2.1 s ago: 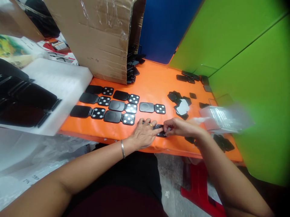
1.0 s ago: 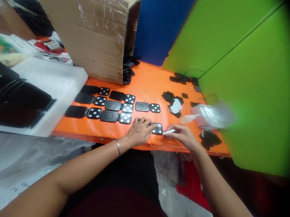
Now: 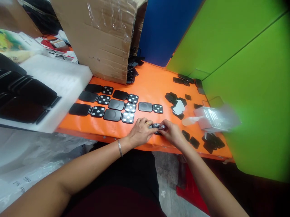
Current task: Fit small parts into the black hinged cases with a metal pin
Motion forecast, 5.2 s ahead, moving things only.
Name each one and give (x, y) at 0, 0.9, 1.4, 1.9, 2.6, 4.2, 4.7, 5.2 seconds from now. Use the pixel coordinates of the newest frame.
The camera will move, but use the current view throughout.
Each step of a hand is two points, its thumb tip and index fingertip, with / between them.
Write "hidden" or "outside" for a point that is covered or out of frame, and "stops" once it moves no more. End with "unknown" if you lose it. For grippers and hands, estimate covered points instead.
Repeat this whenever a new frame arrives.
black hinged case: (154, 128) (155, 130) (154, 129) (154, 130) (155, 128) (150, 113) stops
silver metal pin: (160, 127) (161, 125) (160, 125) (159, 124) (180, 127) (175, 128) stops
left hand: (154, 132)/(159, 130) (154, 132)/(157, 130) (153, 131)/(155, 127) (154, 131)/(156, 127) (154, 129)/(156, 126) (175, 87)/(175, 83) (180, 83)/(179, 78) (176, 79)/(175, 80)
right hand: (160, 130)/(162, 129) (159, 125)/(159, 125) (159, 126)/(158, 130) (159, 125)/(157, 126) (176, 127)/(177, 125) (174, 127)/(173, 127) unknown

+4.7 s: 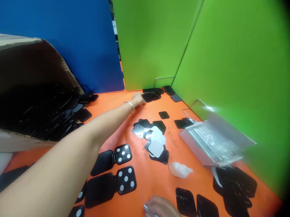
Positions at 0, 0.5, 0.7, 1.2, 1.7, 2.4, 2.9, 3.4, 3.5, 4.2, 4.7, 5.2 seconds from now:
black hinged case: (151, 97) (142, 99) (133, 105) outside outside outside outside outside outside outside outside outside
silver metal pin: outside outside outside (164, 210) (156, 215) outside outside outside outside outside outside outside
left hand: (146, 102)/(143, 98) (136, 105)/(136, 105) (126, 110)/(126, 110) outside outside outside outside outside outside outside stops

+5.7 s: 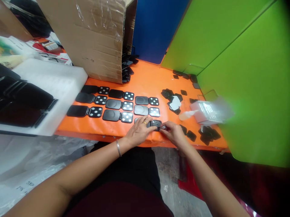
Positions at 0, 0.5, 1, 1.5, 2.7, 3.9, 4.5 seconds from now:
silver metal pin: (163, 128) (163, 127) (169, 131) (163, 122) (164, 127) (162, 122) (162, 125)
right hand: (161, 129)/(160, 128) (163, 129)/(162, 129) (167, 132)/(167, 131) (160, 121)/(159, 122) (161, 129)/(162, 129) (162, 123)/(160, 122) (162, 127)/(161, 129)

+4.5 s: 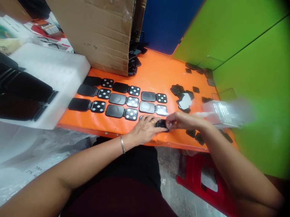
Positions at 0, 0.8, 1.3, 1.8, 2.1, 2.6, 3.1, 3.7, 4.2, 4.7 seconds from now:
silver metal pin: (169, 125) (177, 131) (167, 126) (166, 125) (166, 124) (176, 121) (165, 121) (163, 121) (162, 122) (166, 124)
left hand: (156, 130)/(166, 129) (157, 130)/(167, 130) (157, 131)/(165, 130) (157, 129)/(163, 128) (156, 129)/(162, 127) (157, 129)/(164, 126) (156, 130)/(163, 127) (156, 128)/(160, 128) (156, 128)/(159, 127) (155, 128)/(161, 124)
right hand: (170, 128)/(168, 130) (174, 133)/(173, 132) (164, 125)/(162, 126) (165, 126)/(162, 123) (165, 126)/(164, 126) (173, 123)/(172, 121) (162, 120)/(159, 122) (162, 122)/(159, 121) (163, 123)/(161, 124) (166, 128)/(164, 127)

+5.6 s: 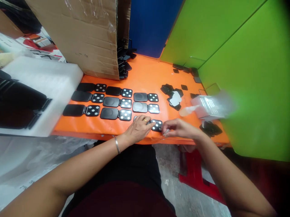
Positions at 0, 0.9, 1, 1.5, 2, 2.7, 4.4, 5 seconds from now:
silver metal pin: (166, 132) hidden hidden hidden (206, 123) hidden hidden hidden
small translucent glue bottle: (187, 111) (187, 111) (187, 111) (187, 111) (187, 111) (189, 110) hidden (168, 93)
left hand: (152, 126)/(156, 124) (149, 125)/(155, 121) (149, 125)/(155, 121) (149, 124)/(154, 121) (150, 124)/(155, 120) (149, 124)/(154, 121) (109, 115)/(114, 110) (107, 113)/(111, 109)
right hand: (166, 136)/(167, 134) (196, 115)/(191, 114) (196, 116)/(192, 113) (198, 115)/(194, 113) (211, 118)/(207, 116) (183, 109)/(184, 109) unknown

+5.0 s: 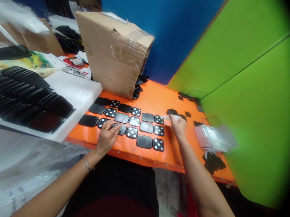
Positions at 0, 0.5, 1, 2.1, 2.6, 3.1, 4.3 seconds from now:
right hand: (171, 114)/(171, 119) (170, 114)/(170, 118) (170, 114)/(171, 118) (169, 114)/(170, 118) (172, 114)/(172, 120) (175, 116)/(176, 120) (177, 120)/(178, 124)

